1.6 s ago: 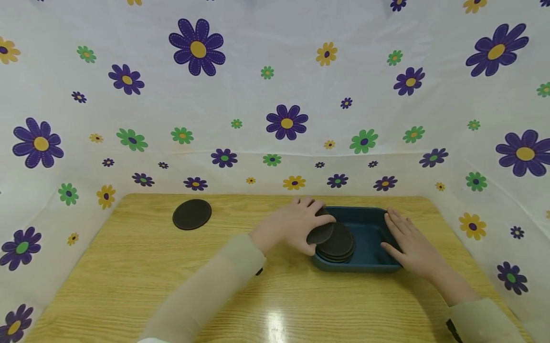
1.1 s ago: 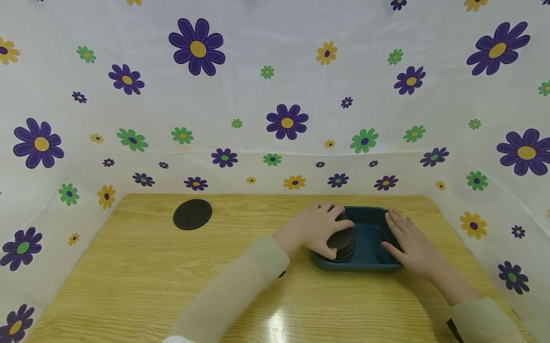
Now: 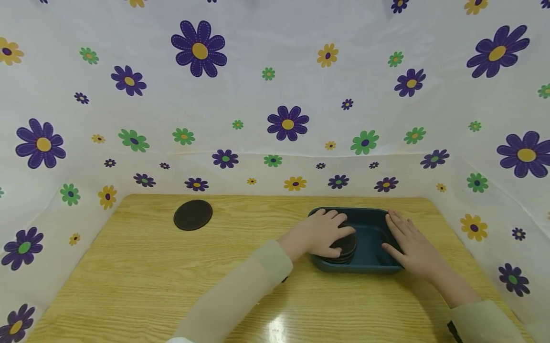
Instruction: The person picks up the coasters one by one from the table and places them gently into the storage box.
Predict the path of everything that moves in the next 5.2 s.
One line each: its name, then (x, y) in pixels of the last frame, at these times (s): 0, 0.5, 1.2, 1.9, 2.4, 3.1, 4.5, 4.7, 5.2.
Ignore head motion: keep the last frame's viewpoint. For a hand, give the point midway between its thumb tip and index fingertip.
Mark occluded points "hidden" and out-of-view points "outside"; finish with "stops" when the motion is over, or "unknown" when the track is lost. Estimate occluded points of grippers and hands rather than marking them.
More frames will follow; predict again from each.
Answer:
round black coaster: (193, 215) (193, 215) (193, 215) (193, 215) (193, 215) (193, 215) (196, 213) (196, 213) (210, 215)
left hand: (347, 238) (329, 230) (287, 220) (247, 221) (228, 218) (215, 214) (213, 213) (213, 213) (225, 216)

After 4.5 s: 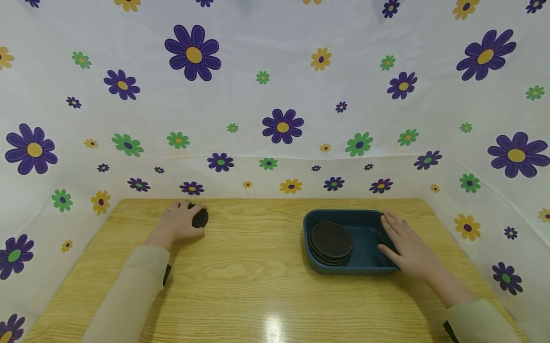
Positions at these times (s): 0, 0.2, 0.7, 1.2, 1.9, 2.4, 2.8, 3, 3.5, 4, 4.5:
round black coaster: (191, 217) (192, 216) (206, 219) (227, 218) (263, 223) (287, 224) (305, 225) (313, 226) (328, 230) (335, 235) (338, 238)
left hand: (209, 217) (209, 217) (221, 220) (241, 220) (276, 226) (298, 228) (315, 230) (323, 231) (338, 235) (346, 239) (351, 242)

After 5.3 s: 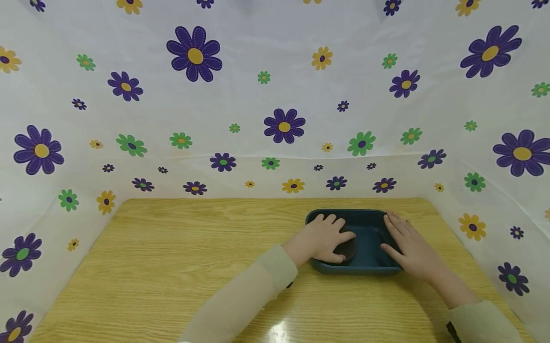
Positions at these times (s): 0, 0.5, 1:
left hand: (350, 244) (346, 243) (318, 236)

